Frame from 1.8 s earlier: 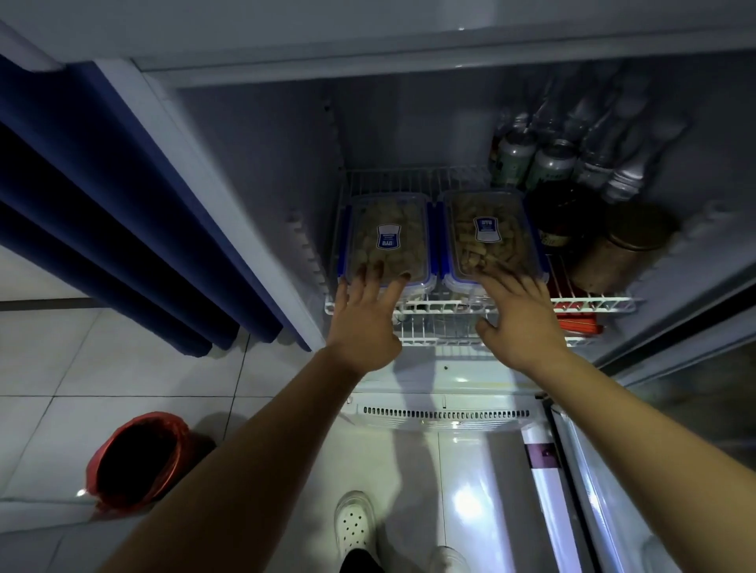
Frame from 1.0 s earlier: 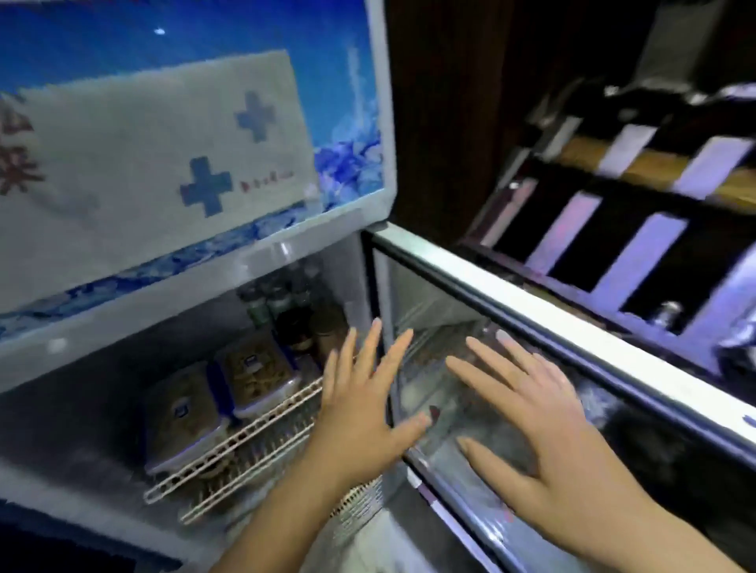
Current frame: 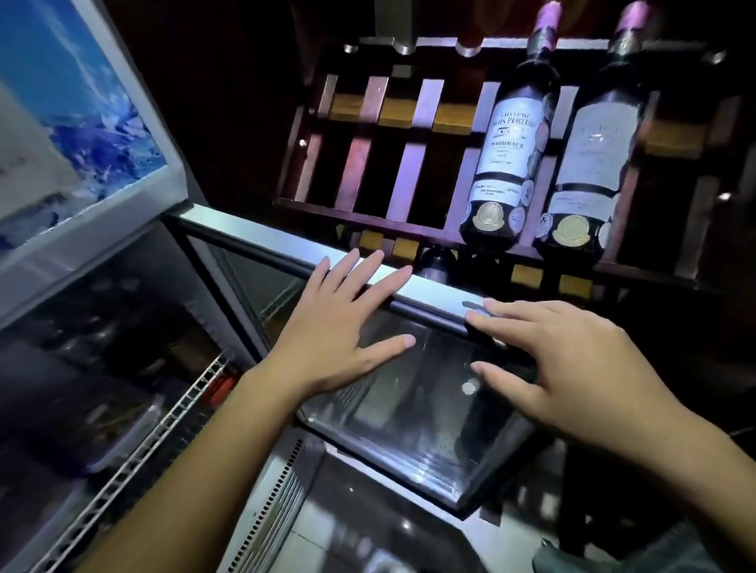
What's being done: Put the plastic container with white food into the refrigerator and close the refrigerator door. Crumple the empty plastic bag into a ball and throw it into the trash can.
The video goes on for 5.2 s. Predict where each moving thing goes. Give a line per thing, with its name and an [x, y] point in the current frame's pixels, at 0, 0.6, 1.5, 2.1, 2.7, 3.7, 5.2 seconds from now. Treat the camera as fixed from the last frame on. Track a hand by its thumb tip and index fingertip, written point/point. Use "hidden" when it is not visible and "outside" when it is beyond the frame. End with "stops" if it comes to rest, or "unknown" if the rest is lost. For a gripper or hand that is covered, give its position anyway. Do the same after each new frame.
glass refrigerator door: [378, 378] outside [54, 532] [93, 479] [93, 479] hidden hidden
left hand: [412, 334]/[408, 264] outside/[207, 480] outside outside unknown
right hand: [474, 371]/[463, 318] outside outside outside unknown

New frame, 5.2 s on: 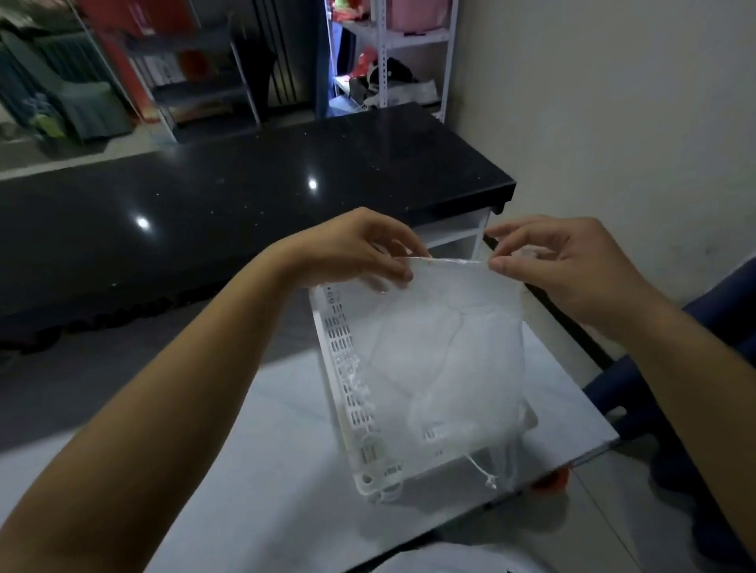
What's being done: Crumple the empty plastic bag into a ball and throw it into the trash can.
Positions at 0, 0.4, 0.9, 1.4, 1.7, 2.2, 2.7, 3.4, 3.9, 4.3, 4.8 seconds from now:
clear plastic bag: [439, 354] [513, 409] [483, 404] [412, 295] [386, 282] [335, 303] [290, 352] [308, 377] [311, 403] [328, 408] [316, 361]
left hand: [411, 275]/[429, 260] [383, 351]/[387, 313] [388, 330]/[389, 326] [387, 236]/[386, 230] [363, 233]/[362, 227] [255, 336]/[229, 239] [242, 377]/[266, 346] [268, 387]/[272, 359] [226, 364]/[248, 382] [290, 402]/[295, 350] [267, 337]/[286, 279]
right hand: [489, 264]/[488, 267] [572, 313]/[570, 317] [538, 312]/[536, 315] [451, 212]/[452, 210] [422, 208]/[424, 206] [345, 194]/[346, 193] [309, 257]/[307, 263] [355, 352]/[348, 340] [382, 346]/[380, 365] [348, 372]/[331, 323] [324, 321]/[317, 336]

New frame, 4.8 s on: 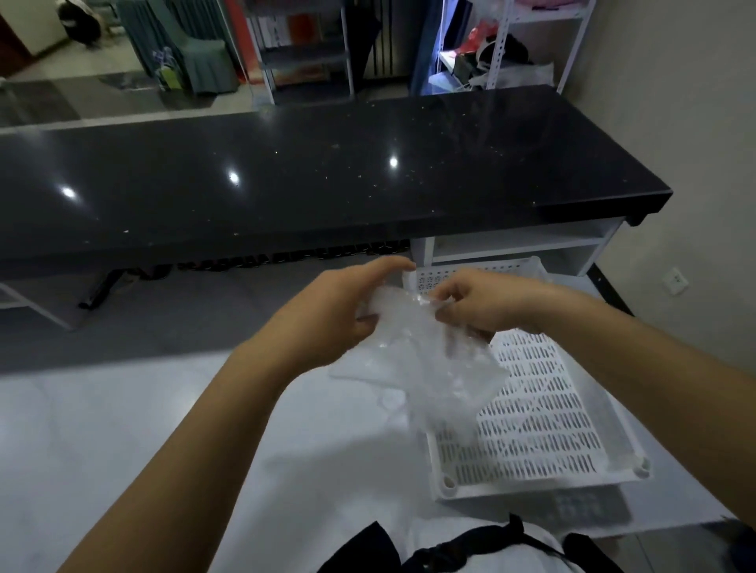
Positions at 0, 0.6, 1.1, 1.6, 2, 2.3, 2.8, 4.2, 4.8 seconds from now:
clear plastic bag: [423, 352] [446, 358] [558, 468] outside outside outside outside [591, 476] [567, 481]
left hand: [382, 317]/[416, 262] [461, 422]/[462, 375] [526, 475]/[559, 421] outside outside outside outside [624, 508]/[601, 480] [588, 505]/[567, 483]
right hand: [434, 312]/[426, 326] [465, 364]/[460, 330] [560, 435]/[574, 387] outside outside outside outside [679, 506]/[673, 501] [644, 486]/[641, 476]

